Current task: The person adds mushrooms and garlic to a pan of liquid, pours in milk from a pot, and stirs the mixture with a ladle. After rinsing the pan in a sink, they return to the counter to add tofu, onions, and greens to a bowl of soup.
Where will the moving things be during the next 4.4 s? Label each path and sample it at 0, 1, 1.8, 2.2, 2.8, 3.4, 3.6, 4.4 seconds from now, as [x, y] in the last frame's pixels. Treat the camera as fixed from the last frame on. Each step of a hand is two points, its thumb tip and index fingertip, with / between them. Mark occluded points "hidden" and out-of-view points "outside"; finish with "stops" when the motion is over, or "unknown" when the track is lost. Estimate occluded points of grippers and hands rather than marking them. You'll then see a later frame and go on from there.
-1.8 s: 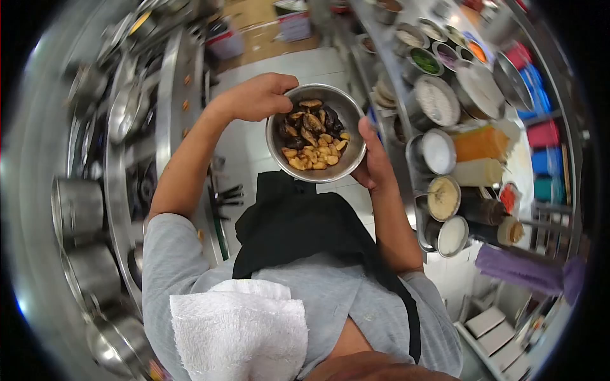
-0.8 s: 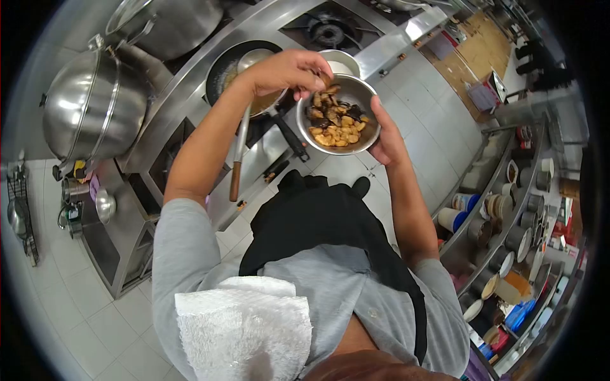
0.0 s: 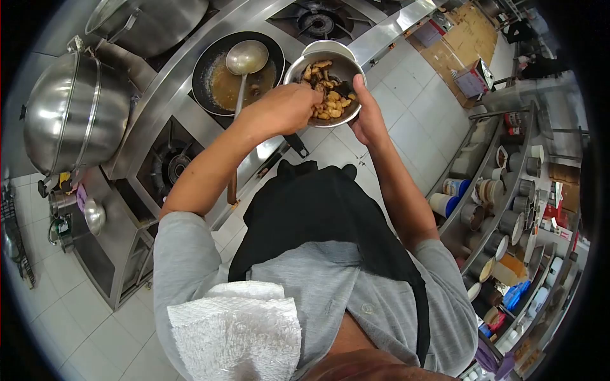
steel bowl of mushrooms: [326, 90] [269, 29] [279, 26] [274, 35] [470, 69] [543, 205] [538, 220] hidden
left hand: [311, 111]/[316, 102] [246, 60]/[249, 58] [251, 47]/[252, 47] [273, 35]/[281, 28] [283, 15]/[289, 1] [476, 134]/[472, 127] [485, 138]/[481, 132] [405, 130]/[395, 115]
right hand: [360, 76]/[337, 77] [284, 21]/[288, 14] [295, 19]/[296, 16] [282, 33]/[278, 30] [483, 85]/[475, 81] [539, 209]/[538, 205] [538, 216]/[535, 214] [536, 128]/[534, 121]

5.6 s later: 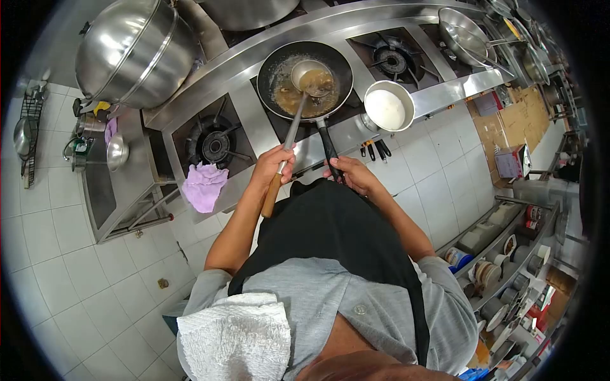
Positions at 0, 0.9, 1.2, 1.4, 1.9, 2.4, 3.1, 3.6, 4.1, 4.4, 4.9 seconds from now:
steel ladle with wooden handle: [291, 136] [262, 131] [291, 138] [285, 141] [249, 135] [282, 133] [246, 137] [297, 136] [253, 138] [264, 125] [293, 142]
small steel pot of white liquid: [387, 108] [379, 78] [350, 61] [338, 61] [316, 44] [324, 32] [405, 76] [430, 139] [424, 156] [421, 158] [411, 124]
left hand: [290, 152]/[294, 150] [264, 153]/[258, 141] [288, 148]/[292, 156] [284, 153]/[286, 159] [251, 161]/[251, 151] [281, 154]/[281, 155] [254, 163]/[251, 148] [293, 149]/[299, 145] [263, 165]/[258, 146] [269, 148]/[263, 137] [287, 154]/[295, 154]
right hand: [333, 159]/[329, 165] [403, 73]/[406, 76] [369, 46]/[376, 51] [349, 43]/[356, 44] [324, 25]/[328, 20] [339, 12]/[348, 13] [435, 86]/[435, 91] [450, 155]/[447, 156] [441, 170]/[438, 170] [438, 171]/[436, 171] [437, 129]/[435, 129]

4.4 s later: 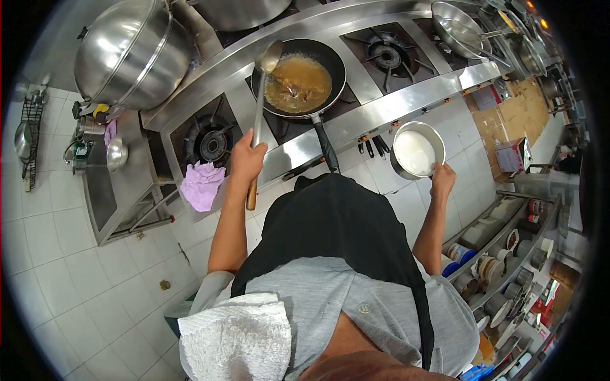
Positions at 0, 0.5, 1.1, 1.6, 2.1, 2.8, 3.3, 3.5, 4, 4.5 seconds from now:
steel ladle with wooden handle: [258, 122] [285, 138] [243, 157] [250, 151] [275, 141] [259, 124] [282, 135] [252, 134] [273, 121] [263, 145]
small steel pot of white liquid: [417, 150] [405, 115] [316, 59] [299, 46] [380, 60] [426, 178] [422, 166] [415, 166] [415, 158] [384, 97]
left hand: [263, 144]/[258, 134] [280, 148]/[288, 148] [251, 180]/[255, 168] [254, 173]/[252, 163] [277, 151]/[280, 155] [262, 145]/[252, 128] [279, 152]/[285, 153] [259, 158]/[261, 146] [274, 144]/[272, 133] [264, 166]/[268, 167]
right hand: [435, 163]/[433, 164] [432, 119]/[429, 120] [321, 38]/[325, 35] [304, 26]/[308, 22] [414, 66]/[411, 70] [440, 193]/[439, 197] [437, 182]/[435, 179] [430, 180]/[429, 176] [436, 167]/[435, 167] [413, 92]/[416, 93]

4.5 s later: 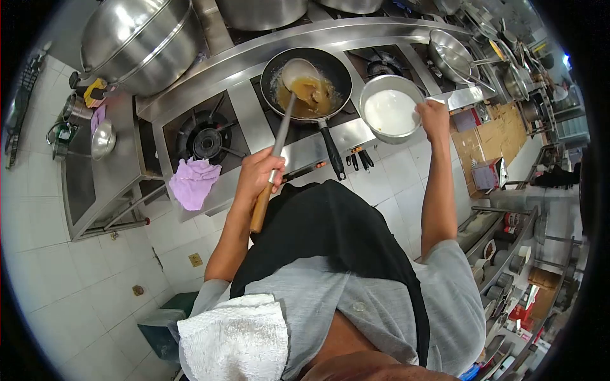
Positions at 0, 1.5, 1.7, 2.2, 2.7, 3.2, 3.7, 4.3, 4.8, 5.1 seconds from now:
steel ladle with wooden handle: [281, 139] [278, 132] [289, 130] [260, 119] [299, 129] [266, 122] [284, 122] [277, 125] [273, 119] [294, 125]
small steel pot of white liquid: [392, 109] [363, 51] [382, 67] [415, 154] [408, 179] [400, 175] [398, 185] [397, 188] stops
left hand: [280, 160]/[283, 162] [283, 145]/[283, 147] [287, 138]/[292, 142] [266, 143]/[265, 133] [294, 141]/[300, 143] [270, 147]/[268, 132] [287, 142]/[285, 138] [278, 148]/[280, 138] [277, 139]/[272, 128] [290, 140]/[293, 138]
right hand: [419, 106]/[419, 108] [387, 45]/[388, 48] [409, 73]/[407, 73] [429, 171]/[428, 172] [421, 193]/[420, 194] [413, 188]/[411, 187] [412, 197]/[410, 197] [410, 201]/[410, 203] stops

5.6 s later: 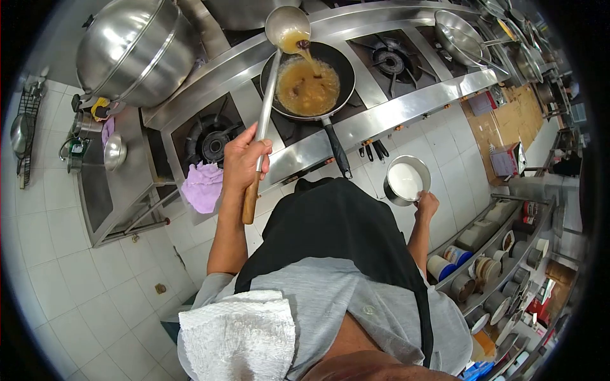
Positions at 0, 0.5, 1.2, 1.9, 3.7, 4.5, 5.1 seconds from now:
steel ladle with wooden handle: [265, 112] [269, 118] [262, 144] [245, 161] [316, 153] [281, 139] [317, 126]
black frying pan: [307, 81] [307, 81] [307, 81] [307, 81] [307, 81] [308, 82] [367, 92]
small steel pot of white liquid: [407, 180] [418, 160] [349, 68] [305, 38] [433, 308] stops
left hand: [268, 142]/[268, 123] [271, 141]/[265, 126] [267, 167]/[274, 162] [251, 182]/[257, 175] [317, 163]/[315, 168] [276, 151]/[281, 150] [313, 155]/[312, 136]
right hand: [421, 192]/[420, 193] [438, 170]/[435, 171] [366, 47]/[372, 47] [311, 17]/[316, 14] [425, 286]/[423, 282] [323, 143]/[322, 152] [377, 183]/[379, 184]

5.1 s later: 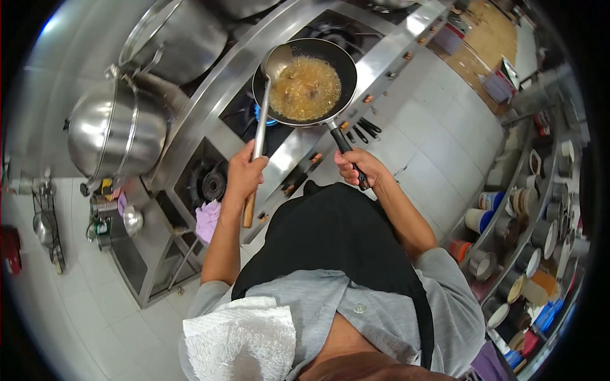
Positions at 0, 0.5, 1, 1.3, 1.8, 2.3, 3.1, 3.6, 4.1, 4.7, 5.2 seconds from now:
steel ladle with wooden handle: [260, 133] [432, 126] [489, 97] [522, 96] [563, 90] hidden hidden hidden hidden hidden hidden
black frying pan: [305, 82] [450, 89] [519, 107] [538, 106] [572, 118] hidden hidden hidden hidden hidden hidden
left hand: [266, 159]/[262, 144] [427, 143]/[426, 137] [487, 109]/[485, 100] [518, 94]/[516, 99] [561, 92]/[560, 90] unknown
right hand: [338, 159]/[342, 160] [461, 170]/[461, 172] [515, 163]/[513, 167] [530, 140]/[530, 144] [566, 138]/[565, 142] [580, 160]/[578, 163] unknown

